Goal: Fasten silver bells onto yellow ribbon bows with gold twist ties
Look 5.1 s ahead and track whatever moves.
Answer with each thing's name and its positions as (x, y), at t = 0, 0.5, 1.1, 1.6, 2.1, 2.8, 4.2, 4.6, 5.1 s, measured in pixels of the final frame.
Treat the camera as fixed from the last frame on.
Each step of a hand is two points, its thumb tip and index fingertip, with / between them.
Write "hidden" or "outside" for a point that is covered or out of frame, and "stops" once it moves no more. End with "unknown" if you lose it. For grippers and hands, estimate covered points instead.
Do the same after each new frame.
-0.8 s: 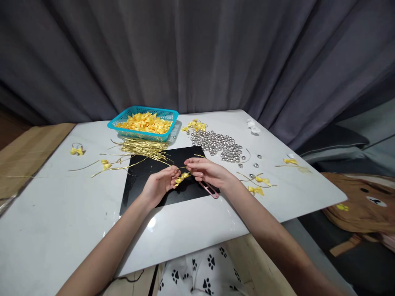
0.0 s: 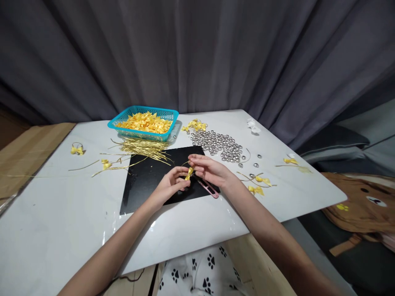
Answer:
yellow ribbon bow: (189, 173) (187, 177) (182, 179) (181, 176) (179, 178) (183, 188) (148, 163) (167, 171) (173, 174)
gold twist tie: (187, 164) (191, 168) (187, 172) (184, 165) (183, 161) (194, 170) (180, 191) (183, 173) (189, 195)
left hand: (190, 182)/(189, 172) (184, 175)/(185, 179) (178, 175)/(181, 179) (178, 172)/(179, 176) (179, 171)/(178, 177) (187, 180)/(184, 188) (153, 156)/(153, 162) (170, 166)/(174, 165) (175, 168)/(176, 165)
right hand: (189, 161)/(189, 157) (191, 156)/(192, 158) (187, 169)/(189, 172) (181, 167)/(183, 171) (178, 170)/(178, 171) (199, 148)/(199, 150) (184, 191)/(187, 193) (185, 174)/(187, 176) (174, 175)/(176, 176)

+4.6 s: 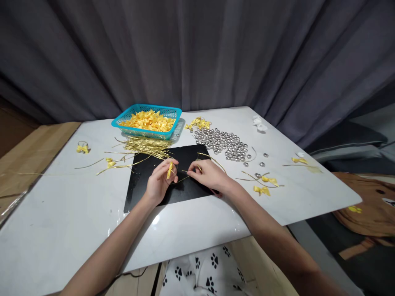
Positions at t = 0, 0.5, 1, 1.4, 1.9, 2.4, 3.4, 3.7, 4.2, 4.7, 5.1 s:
yellow ribbon bow: (170, 170) (176, 174) (174, 173) (165, 169) (161, 170) (168, 169) (182, 176) (182, 176) (170, 169) (174, 168) (170, 168)
gold twist tie: (186, 172) (192, 195) (192, 194) (195, 197) (180, 175) (181, 162) (183, 163) (182, 165) (198, 150) (186, 156) (176, 161)
left hand: (173, 165)/(177, 164) (178, 167)/(179, 164) (175, 165)/(176, 163) (167, 163)/(170, 159) (168, 168)/(169, 164) (172, 169)/(173, 164) (184, 173)/(182, 174) (186, 178)/(184, 176) (171, 172)/(170, 171) (179, 165)/(180, 164) (162, 157)/(163, 157)
right hand: (189, 173)/(190, 175) (177, 174)/(179, 175) (179, 174)/(182, 178) (179, 184)/(183, 181) (185, 175)/(183, 177) (185, 163)/(185, 165) (183, 172)/(186, 175) (182, 173)/(185, 177) (197, 151)/(199, 159) (190, 159)/(187, 164) (187, 162)/(182, 165)

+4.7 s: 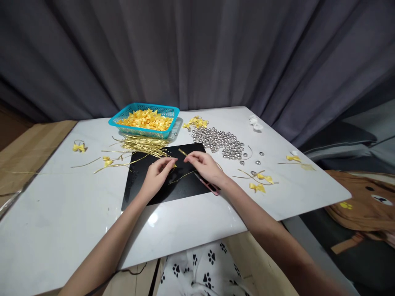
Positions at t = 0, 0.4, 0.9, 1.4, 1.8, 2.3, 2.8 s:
gold twist tie: (184, 154) (174, 159) (182, 158) (182, 167) (177, 161) (182, 169) (181, 169)
left hand: (176, 163)/(178, 162) (160, 155)/(161, 155) (164, 165)/(164, 160) (176, 166)/(175, 168) (175, 166)/(172, 169) (174, 164)/(172, 170) (180, 168)/(176, 178)
right hand: (188, 157)/(185, 162) (185, 160)/(180, 164) (200, 147)/(198, 152) (193, 156)/(189, 152) (183, 159)/(179, 158) (187, 158)/(189, 162) (183, 165)/(186, 170)

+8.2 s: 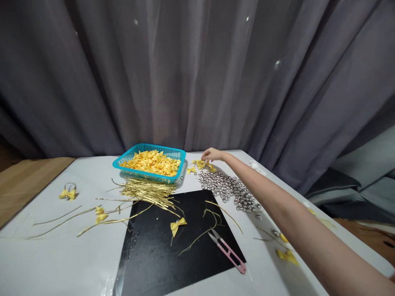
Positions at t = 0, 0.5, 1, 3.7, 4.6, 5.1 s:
yellow ribbon bow with gold tie: (203, 163) (203, 162) (188, 162) (217, 252) (194, 164) (194, 164)
right hand: (201, 159)/(201, 159) (201, 156)/(201, 156) (188, 159)/(190, 165) outside (191, 159)/(193, 159) unknown

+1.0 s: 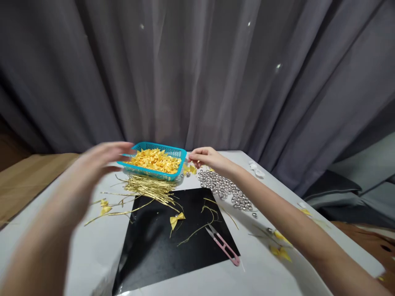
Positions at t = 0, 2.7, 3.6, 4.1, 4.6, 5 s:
yellow ribbon bow with gold tie: (188, 160) (207, 228) (194, 162) (194, 162) (194, 162) hidden
right hand: (188, 157)/(190, 163) (217, 272)/(244, 285) (191, 158)/(193, 158) unknown

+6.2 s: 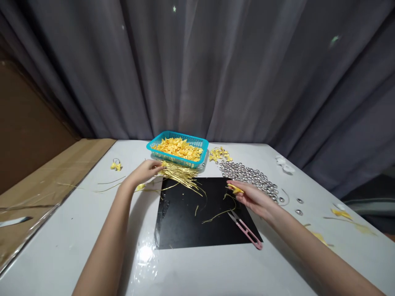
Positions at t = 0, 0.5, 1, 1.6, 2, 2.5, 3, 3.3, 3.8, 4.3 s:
yellow ribbon bow: (162, 167) (151, 169) stops
yellow ribbon bow: (235, 190) (226, 201) (212, 204) (205, 197) (207, 204) (197, 172) hidden hidden hidden hidden
yellow ribbon bow: hidden hidden hidden hidden hidden hidden hidden (189, 142) (196, 196) (201, 207)
left hand: (166, 168)/(161, 174) (153, 169)/(149, 177) (147, 175)/(145, 172) (204, 202)/(197, 195) (206, 206)/(201, 201) (200, 198)/(195, 194) (198, 196)/(198, 199) (198, 197)/(197, 201) (194, 194)/(191, 188) (203, 202)/(198, 204)
right hand: (229, 183)/(229, 182) (219, 192)/(219, 192) (208, 196)/(207, 194) (205, 200)/(208, 195) (204, 206)/(204, 197) (202, 171)/(199, 172) unknown

